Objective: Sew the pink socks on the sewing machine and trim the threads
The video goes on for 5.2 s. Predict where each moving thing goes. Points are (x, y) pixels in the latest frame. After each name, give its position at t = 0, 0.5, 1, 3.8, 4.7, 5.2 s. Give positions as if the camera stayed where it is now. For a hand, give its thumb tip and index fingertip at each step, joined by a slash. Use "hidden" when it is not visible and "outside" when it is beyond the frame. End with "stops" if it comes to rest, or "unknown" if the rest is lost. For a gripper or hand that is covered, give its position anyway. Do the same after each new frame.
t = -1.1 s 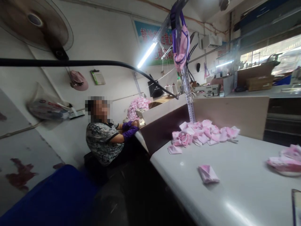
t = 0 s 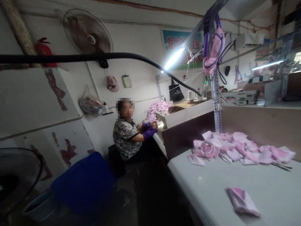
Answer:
pink sock: (243, 202) (243, 202) (243, 202) outside outside outside

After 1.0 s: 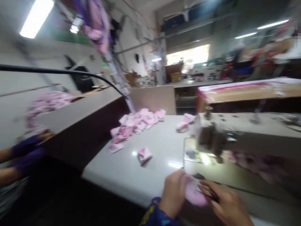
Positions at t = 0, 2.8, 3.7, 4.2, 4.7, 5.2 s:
pink sock: (144, 156) (183, 167) (189, 182) (190, 183) (188, 190) (185, 182)
pink sock: (195, 191) (194, 166) stops
metal tweezers: (207, 192) hidden (203, 182) (214, 180) (211, 181) (212, 186)
left hand: (188, 177)/(193, 184) (172, 159)/(178, 162) (188, 173)/(185, 172) (198, 178)/(189, 182) (189, 176)/(186, 173) (194, 180)/(189, 182)

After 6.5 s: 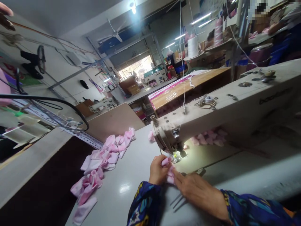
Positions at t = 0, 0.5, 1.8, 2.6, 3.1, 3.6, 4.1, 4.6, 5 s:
pink sock: (169, 171) (173, 174) (173, 174) (171, 174) (175, 177) (175, 177) (175, 176) (174, 174) (176, 169)
left hand: (168, 163)/(170, 165) (174, 170)/(177, 169) (176, 168)/(177, 167) (174, 168)/(177, 168) (178, 173)/(182, 170) (178, 173)/(182, 170) (178, 172)/(181, 170) (176, 172)/(179, 169) (178, 166)/(181, 164)
right hand: (183, 183)/(174, 175) (181, 179)/(174, 175) (185, 181)/(176, 174) (185, 181)/(177, 177) (180, 165)/(186, 165) (182, 161)/(185, 158) (181, 161)/(185, 158) (182, 160)/(186, 158) (186, 154)/(188, 157)

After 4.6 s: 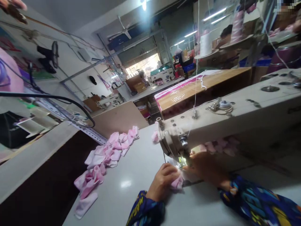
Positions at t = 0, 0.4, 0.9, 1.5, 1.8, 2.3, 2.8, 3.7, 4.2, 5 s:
pink sock: (177, 180) (180, 173) (180, 171) (179, 170) (179, 168) (175, 167) stops
small pink fabric piece: hidden hidden hidden hidden hidden (190, 204) (178, 214) (188, 206) (189, 207) (186, 214)
metal tweezers: hidden hidden hidden hidden hidden hidden (196, 195) (200, 199) (200, 200) (199, 204)
left hand: (180, 179)/(183, 176) (182, 171)/(185, 169) (183, 169)/(185, 170) (180, 172)/(184, 169) (179, 176)/(184, 173) (195, 195)/(196, 186) (183, 197)/(185, 194) (191, 202)/(188, 196) (193, 200)/(194, 197) (192, 204)/(180, 190)
right hand: (186, 165)/(191, 164) (191, 159)/(193, 162) (190, 157)/(195, 161) (194, 164)/(196, 162) (200, 156)/(191, 154) (196, 191)/(198, 197) (199, 193)/(207, 200) (199, 197)/(208, 204) (200, 197)/(209, 205) (202, 202)/(212, 210)

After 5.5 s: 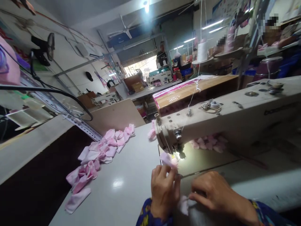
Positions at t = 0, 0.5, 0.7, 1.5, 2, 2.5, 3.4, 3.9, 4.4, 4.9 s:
pink sock: (169, 161) (168, 159) (173, 159) (171, 161) (172, 159) (174, 162) (173, 164) (173, 165) stops
small pink fabric piece: (184, 205) (189, 193) (189, 193) (189, 193) (189, 193) hidden hidden hidden hidden hidden
left hand: (177, 174)/(179, 172) (166, 165)/(171, 167) (170, 165)/(176, 164) (172, 160)/(175, 164) (170, 159)/(175, 161) (170, 158)/(176, 159) (168, 161)/(176, 156) (169, 162)/(176, 160) (169, 162)/(176, 163) (169, 160)/(175, 163)
right hand: (189, 194)/(195, 195) (183, 177)/(175, 165) (185, 176)/(172, 173) (183, 195)/(177, 181) (186, 187)/(177, 180) (184, 153)/(189, 156) (185, 150)/(185, 154) (183, 151)/(185, 155) unknown

